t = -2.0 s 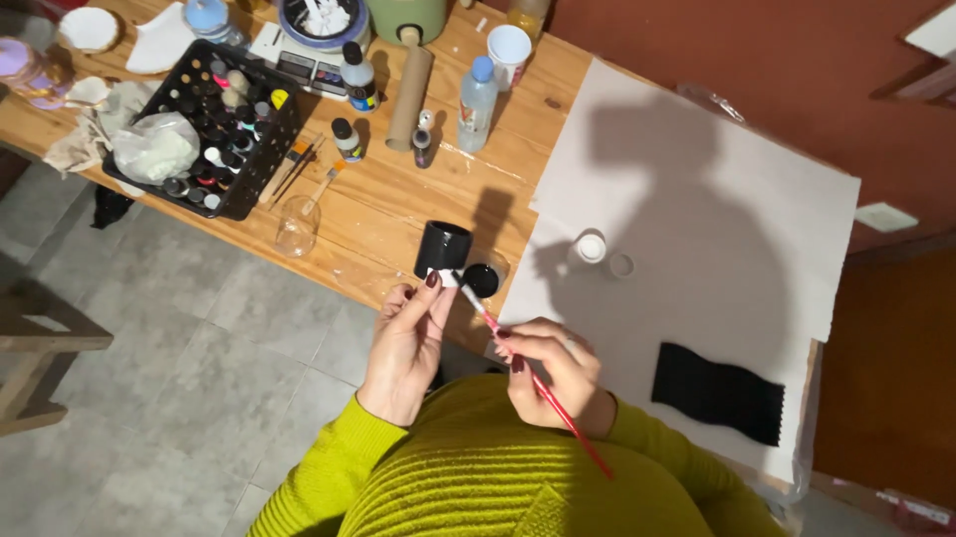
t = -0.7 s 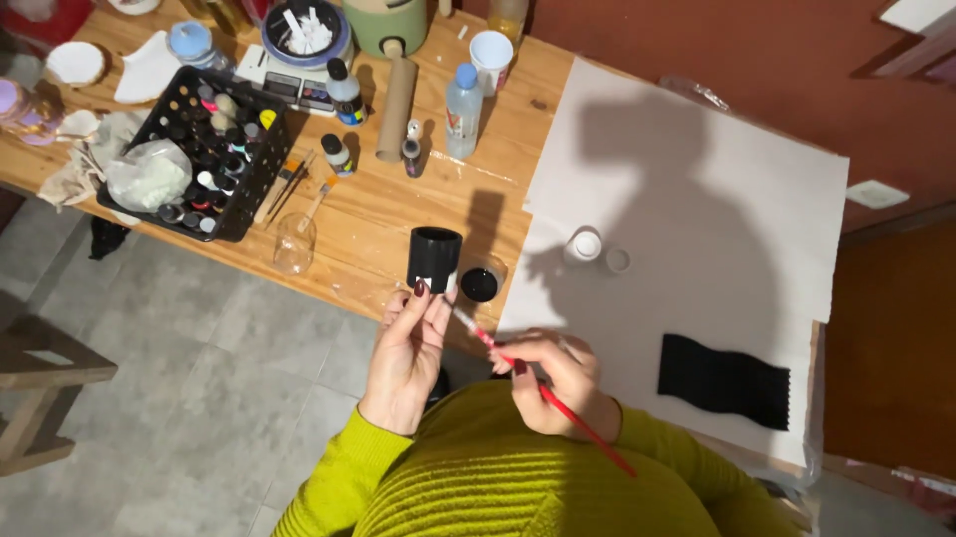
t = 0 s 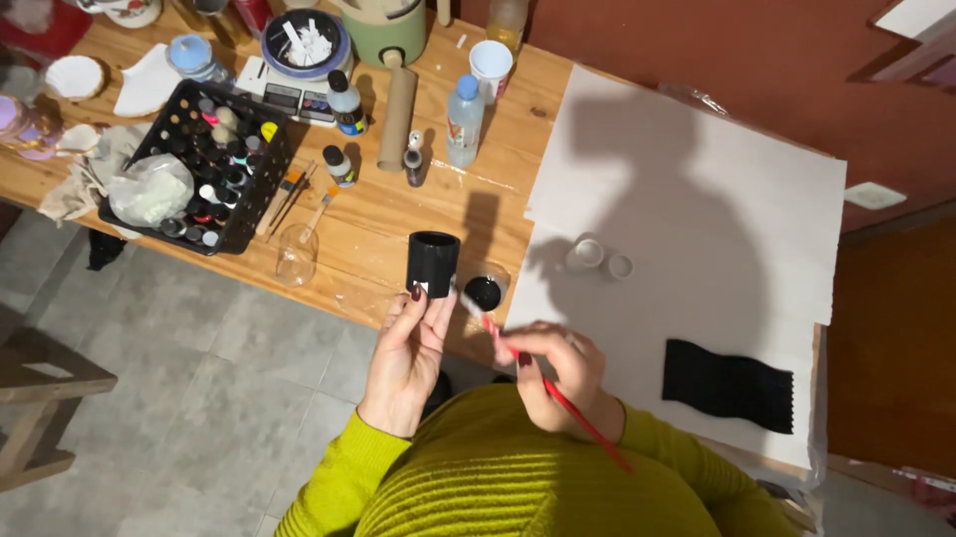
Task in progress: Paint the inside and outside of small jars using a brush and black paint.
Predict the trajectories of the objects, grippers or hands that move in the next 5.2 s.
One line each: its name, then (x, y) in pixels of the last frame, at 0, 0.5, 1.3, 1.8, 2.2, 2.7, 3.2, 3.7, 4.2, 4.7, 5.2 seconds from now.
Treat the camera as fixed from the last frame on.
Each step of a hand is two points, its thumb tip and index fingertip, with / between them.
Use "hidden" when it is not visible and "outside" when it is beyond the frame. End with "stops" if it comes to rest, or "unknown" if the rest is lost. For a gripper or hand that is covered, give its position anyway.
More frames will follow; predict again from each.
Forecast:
small black-painted jar: (432, 263) (419, 241) (421, 244) (419, 244) (416, 245) (424, 249) (425, 253) (428, 253) (426, 252) (417, 253) (388, 261)
long red paintbrush: (544, 382) (501, 363) (490, 370) (514, 350) (503, 371) (563, 277) (544, 288) (575, 285) (573, 253) (566, 240) (510, 275)
left hand: (417, 291)/(410, 298) (403, 273)/(394, 283) (404, 274)/(392, 283) (401, 277)/(388, 285) (400, 276)/(388, 283) (404, 280)/(389, 289) (406, 284)/(390, 293) (409, 286)/(388, 297) (410, 287)/(385, 296) (387, 283)/(379, 288) (367, 285)/(392, 265)
right hand: (526, 352)/(505, 343) (487, 336)/(472, 328) (476, 348)/(459, 337) (509, 330)/(497, 315) (502, 340)/(480, 321) (520, 278)/(508, 272) (505, 275)/(495, 272) (504, 264)/(494, 257) (481, 254)/(470, 251) (544, 241)/(535, 235) (498, 282)/(495, 277)

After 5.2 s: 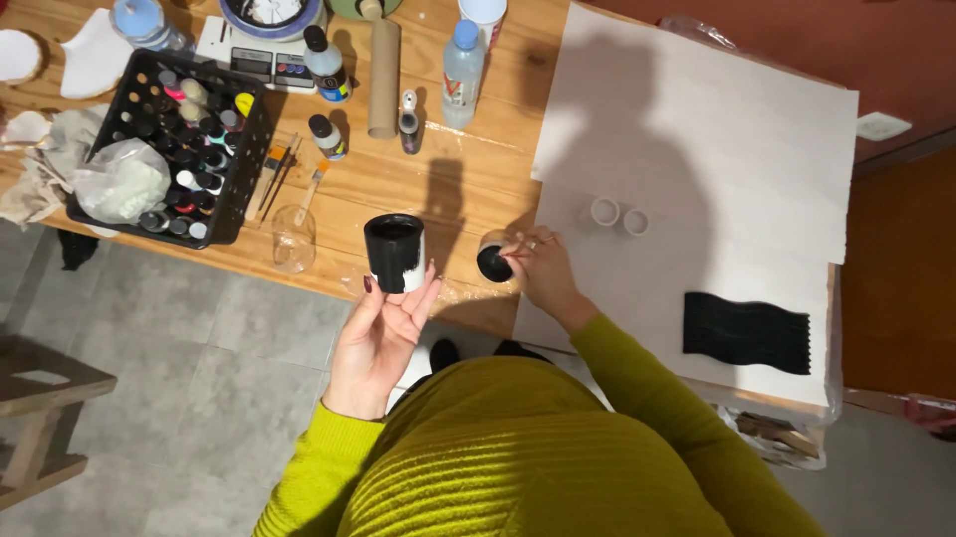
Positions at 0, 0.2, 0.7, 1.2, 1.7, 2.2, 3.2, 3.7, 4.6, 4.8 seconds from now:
small black-painted jar: (396, 252) (398, 253) (430, 223) (453, 225) (460, 232) (461, 228) (461, 235) (469, 238) (462, 238) (458, 243)
long red paintbrush: (520, 252) (521, 255) (657, 354) (641, 375) (652, 386) (647, 386) (652, 406) (651, 400) (663, 390) (672, 389)
left hand: (376, 281)/(401, 256) (375, 279)/(404, 253) (405, 256)/(438, 226) (429, 258)/(467, 228) (438, 264)/(470, 230) (439, 268)/(466, 237) (441, 273)/(464, 242) (447, 274)/(462, 238) (440, 274)/(460, 243) (437, 276)/(467, 245)
right hand: (508, 261)/(504, 255) (514, 263)/(511, 260) (644, 323)/(630, 305) (614, 354)/(602, 338) (623, 360)/(608, 346) (620, 365)/(606, 352) (617, 371)/(601, 357) (617, 372)/(604, 358) (616, 367)/(605, 352) (623, 363)/(609, 349)

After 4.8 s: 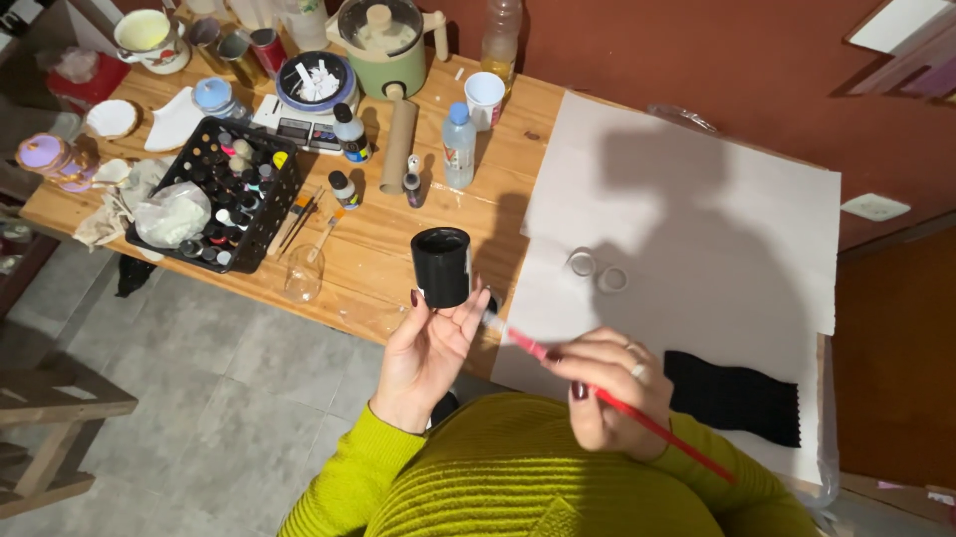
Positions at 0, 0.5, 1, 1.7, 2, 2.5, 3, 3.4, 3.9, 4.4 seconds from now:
long red paintbrush: (603, 395) (609, 390) (608, 381) (596, 361) (598, 366) (615, 371) (619, 357) (623, 349) (610, 356) (596, 394)
right hand: (563, 370)/(549, 355) (576, 364)/(565, 352) (577, 366)/(564, 354) (582, 349)/(575, 335) (577, 350)/(569, 337) (578, 348)/(571, 336) (590, 339)/(574, 330) (598, 336)/(583, 326) (592, 345)/(578, 337) (568, 366)/(564, 355)

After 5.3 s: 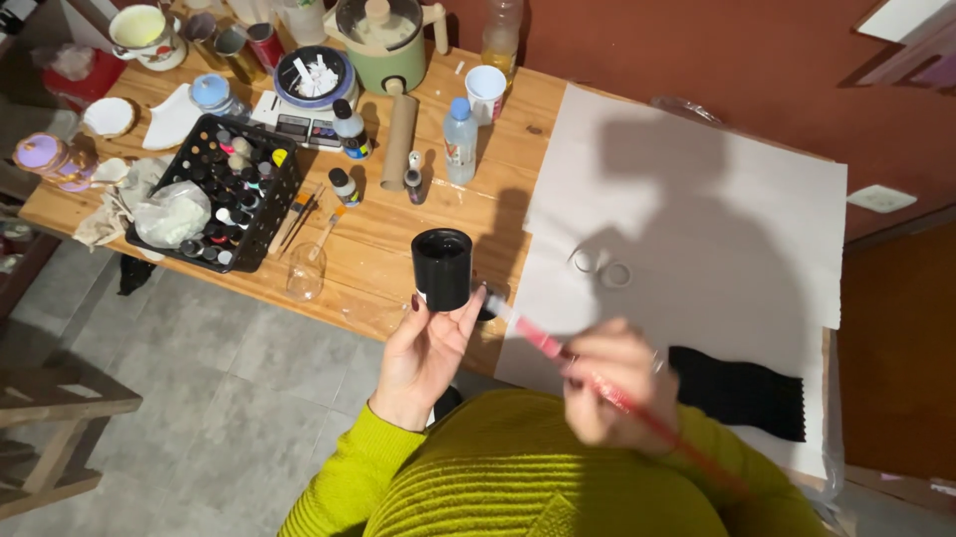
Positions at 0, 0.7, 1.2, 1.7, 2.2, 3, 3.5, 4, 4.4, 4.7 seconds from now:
small black-painted jar: (442, 268) (448, 278) (387, 287) (407, 313) (411, 313) (413, 322) (406, 318) (408, 320) (410, 331) (411, 331)
long red paintbrush: (614, 395) (616, 266) (557, 251) (515, 286) (668, 248) (577, 294) (621, 290) (594, 277) (619, 271) (599, 266)
left hand: (418, 295)/(443, 269) (420, 305)/(445, 278) (365, 323)/(368, 308) (360, 350)/(338, 377) (366, 362)/(335, 370) (364, 339)/(341, 370) (358, 364)/(334, 357) (351, 317)/(353, 350) (353, 309)/(365, 353) (350, 312)/(356, 354)
right hand: (571, 368)/(566, 357) (551, 274)/(541, 267) (539, 264)/(540, 270) (501, 294)/(501, 289) (642, 251)/(636, 252) (548, 299)/(538, 297) (571, 297)/(562, 297) (576, 284)/(564, 286) (577, 277)/(563, 283) (581, 267)/(567, 272)

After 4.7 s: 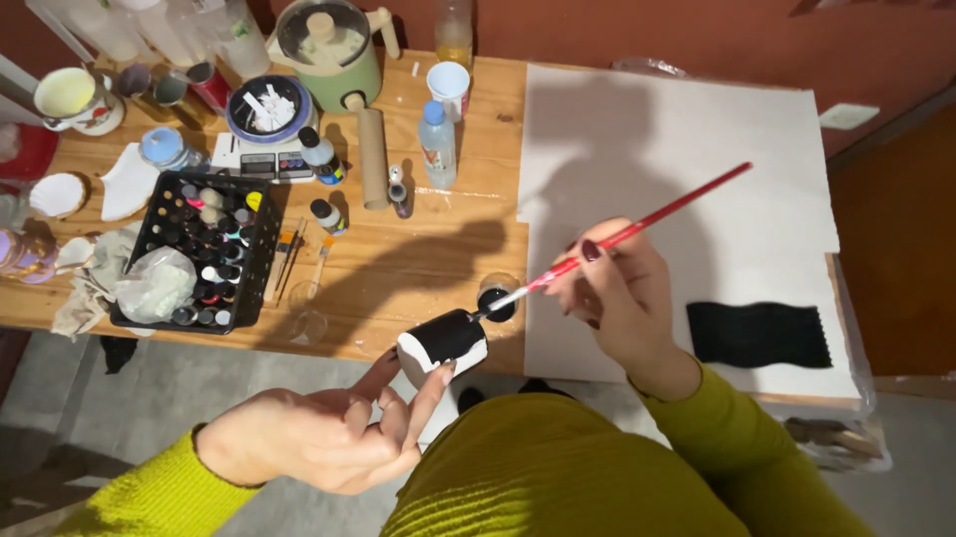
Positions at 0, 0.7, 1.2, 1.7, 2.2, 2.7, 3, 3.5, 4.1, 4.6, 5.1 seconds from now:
long red paintbrush: (611, 242) (651, 277) (646, 321) (639, 350) (640, 349) (650, 326) (668, 305) (659, 279) (667, 318) (651, 335) (647, 364)
left hand: (376, 344)/(393, 384) (389, 393)/(370, 409) (393, 414)/(357, 415) (389, 406)/(357, 411) (391, 401)/(359, 411) (389, 398)/(358, 410) (387, 396)/(359, 411) (395, 409)/(360, 412) (389, 406)/(351, 414) (379, 385)/(345, 420) (377, 383)/(343, 422)
right hand: (594, 246)/(580, 254) (595, 274)/(580, 275) (595, 334)/(587, 322) (602, 342)/(594, 328) (592, 353)/(587, 337) (609, 330)/(603, 315) (608, 319)/(596, 307) (611, 291)/(598, 288) (634, 294)/(627, 284) (586, 335)/(574, 341) (603, 336)/(584, 342)

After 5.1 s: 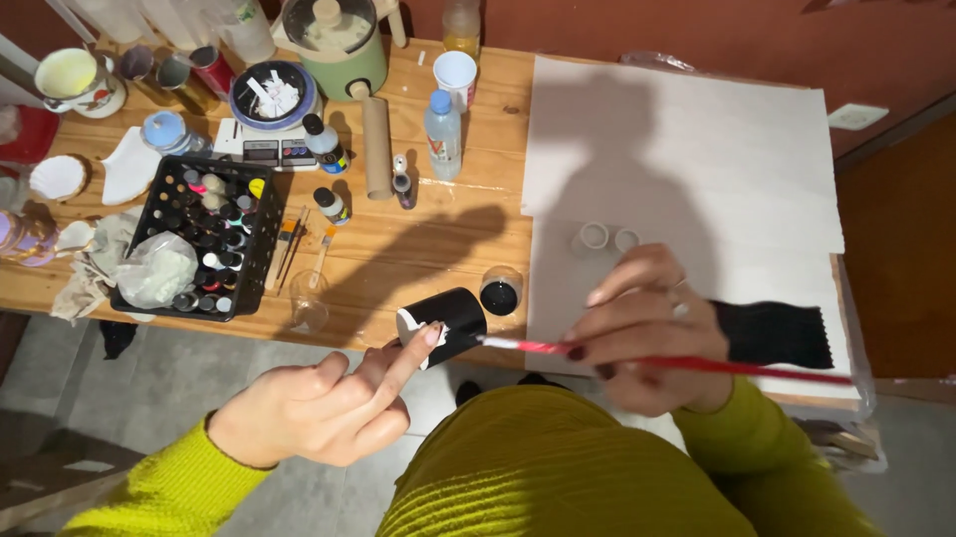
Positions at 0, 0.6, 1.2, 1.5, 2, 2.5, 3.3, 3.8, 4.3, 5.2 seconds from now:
small black-painted jar: (442, 327) (439, 325) (424, 317) (405, 328) (397, 328) (444, 338) (495, 342) (495, 341) (494, 342) (496, 359)
long red paintbrush: (662, 361) (744, 301) (698, 291) (554, 273) (516, 288) (687, 271) (683, 389) (692, 385) (706, 376) (722, 399)
left hand: (390, 370)/(355, 407) (392, 374)/(351, 403) (406, 351)/(416, 303) (391, 358)/(405, 321) (382, 363)/(385, 322) (419, 365)/(411, 353) (475, 374)/(440, 364) (480, 376)/(433, 368) (481, 378)/(431, 369) (490, 402)/(421, 391)
right hand: (618, 332)/(599, 337) (671, 304)/(658, 305) (654, 277)/(647, 272) (544, 281)/(538, 272) (512, 297)/(507, 292) (653, 268)/(650, 261) (631, 355)/(617, 357) (629, 352)/(621, 345) (627, 350)/(620, 339) (638, 380)/(626, 364)

